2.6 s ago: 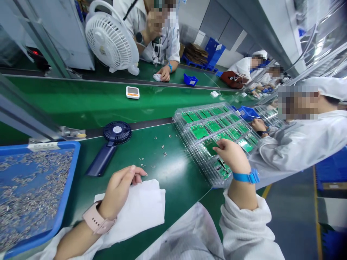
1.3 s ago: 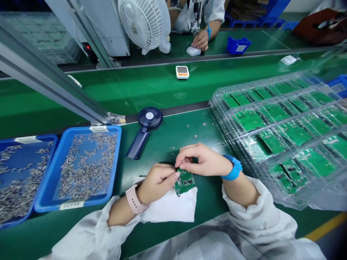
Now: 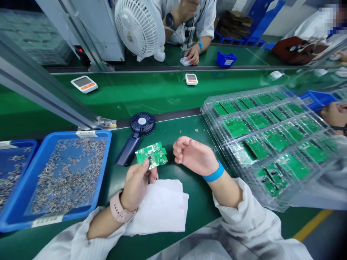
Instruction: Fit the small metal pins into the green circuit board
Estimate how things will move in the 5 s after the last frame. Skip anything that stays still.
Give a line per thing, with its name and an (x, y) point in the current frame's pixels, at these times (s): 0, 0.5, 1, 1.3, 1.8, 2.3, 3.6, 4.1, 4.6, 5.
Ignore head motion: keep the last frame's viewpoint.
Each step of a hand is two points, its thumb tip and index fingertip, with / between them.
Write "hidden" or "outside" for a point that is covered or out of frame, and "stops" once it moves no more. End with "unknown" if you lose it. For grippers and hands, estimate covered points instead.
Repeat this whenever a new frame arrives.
small metal pin: hidden hidden hidden hidden (165, 167) (166, 155) (165, 159) (168, 157) (165, 157) (163, 161)
left hand: (150, 159)/(156, 178) (143, 154)/(152, 173) (145, 153)/(152, 173) (146, 154)/(153, 172) (145, 153)/(154, 172) (150, 156)/(157, 174) stops
right hand: (189, 141)/(180, 145) (173, 152)/(169, 151) (166, 160)/(162, 160) (164, 166)/(160, 166) (167, 167)/(166, 167) (169, 154)/(168, 152) (170, 157)/(165, 162) (174, 154)/(170, 157) (167, 154)/(168, 157) (167, 157)/(163, 162)

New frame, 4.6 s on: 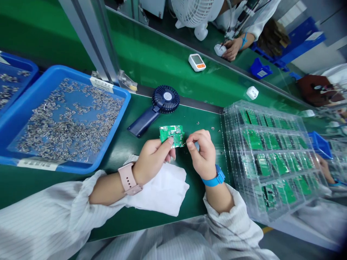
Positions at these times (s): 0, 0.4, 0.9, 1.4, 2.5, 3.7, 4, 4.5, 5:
green circuit board: (171, 136) (171, 136) (170, 136) (170, 133) (171, 134) (172, 136) (172, 136) (169, 135) (178, 142)
small metal pin: hidden hidden hidden hidden (198, 125) (185, 143) (184, 143) (181, 144) hidden
right hand: (189, 141)/(188, 144) (186, 144)/(182, 147) (185, 144)/(181, 148) (213, 131)/(213, 124) (200, 125)/(197, 124) (191, 145)/(186, 147) (191, 144)/(186, 146) (187, 143)/(184, 147) (194, 152)/(191, 155)

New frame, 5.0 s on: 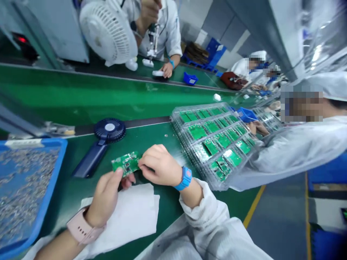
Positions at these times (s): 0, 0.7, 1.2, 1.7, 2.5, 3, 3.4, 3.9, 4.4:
green circuit board: (126, 164) (208, 149) hidden hidden hidden hidden hidden hidden hidden
green circuit board: hidden hidden (211, 146) (211, 152) (145, 180) (133, 169) (119, 162) (120, 162) (121, 162)
small metal pin: hidden hidden hidden hidden hidden hidden (146, 164) (157, 177) (152, 171)
left hand: (124, 166)/(132, 179) (127, 168)/(137, 182) (128, 168)/(137, 181) (127, 168)/(137, 181) (144, 182)/(134, 205) (131, 173)/(134, 188) (117, 160)/(124, 174) (118, 160)/(126, 173) (121, 161)/(127, 172)
right hand: (143, 166)/(141, 170) (213, 155)/(211, 157) (210, 149)/(213, 149) (219, 153)/(216, 154) (143, 172)/(134, 169) (142, 163)/(141, 158) (150, 161)/(145, 163) (165, 183)/(156, 179) (194, 219)/(184, 214)

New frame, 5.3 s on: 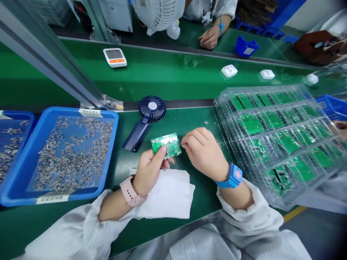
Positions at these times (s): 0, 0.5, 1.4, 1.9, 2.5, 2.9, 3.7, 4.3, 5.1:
green circuit board: (166, 146) (166, 147) (164, 146) (164, 145) stops
small metal pin: (181, 145) (181, 147) (176, 152) (176, 151) (178, 149) (176, 152) hidden hidden hidden
left hand: (166, 146)/(170, 160) (166, 146)/(170, 160) (165, 144)/(171, 160) (165, 143)/(170, 158) (164, 142)/(170, 156) (164, 143)/(171, 158) (159, 141)/(163, 154) (163, 144)/(165, 155) (164, 143)/(166, 154)
right hand: (184, 144)/(183, 147) (184, 146)/(182, 149) (180, 150)/(177, 156) (181, 150)/(177, 155) (181, 151)/(178, 147) (179, 149)/(178, 152) (209, 128)/(206, 127) (215, 130)/(206, 120) (213, 128)/(207, 119)

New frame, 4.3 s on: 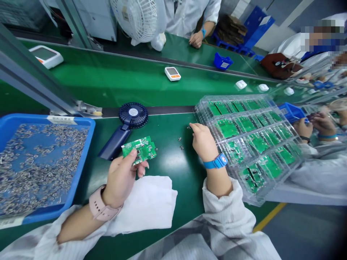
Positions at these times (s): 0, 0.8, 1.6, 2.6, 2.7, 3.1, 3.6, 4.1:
small metal pin: hidden hidden (181, 138) (170, 142) (170, 143) (169, 144) (168, 146) (167, 147)
right hand: (196, 134)/(188, 125) (193, 133)/(188, 124) (188, 135)/(185, 136) (176, 139)/(171, 140) (176, 139)/(171, 139) (170, 145)/(165, 142) (175, 143)/(168, 142) (169, 146)/(166, 147)

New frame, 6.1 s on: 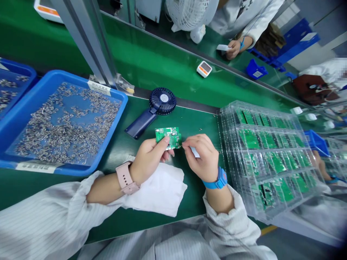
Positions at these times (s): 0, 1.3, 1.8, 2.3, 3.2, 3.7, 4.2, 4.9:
green circuit board: (168, 138) (190, 164) (261, 167) hidden hidden hidden hidden hidden
green circuit board: (250, 139) (250, 139) (250, 139) (249, 138) (175, 141) (186, 172) (190, 156) (184, 169)
left hand: (169, 137)/(172, 153) (165, 141)/(172, 157) (173, 142)/(178, 158) (174, 143)/(178, 159) (171, 140)/(169, 156) (187, 168)/(173, 182) (181, 153)/(172, 168) (182, 169)/(169, 179)
right hand: (187, 146)/(182, 147) (214, 179)/(205, 178) (279, 172)/(271, 174) (253, 142)/(258, 145) (187, 156)/(185, 150) (188, 160)/(182, 157) (199, 148)/(193, 138) (183, 142)/(176, 141)

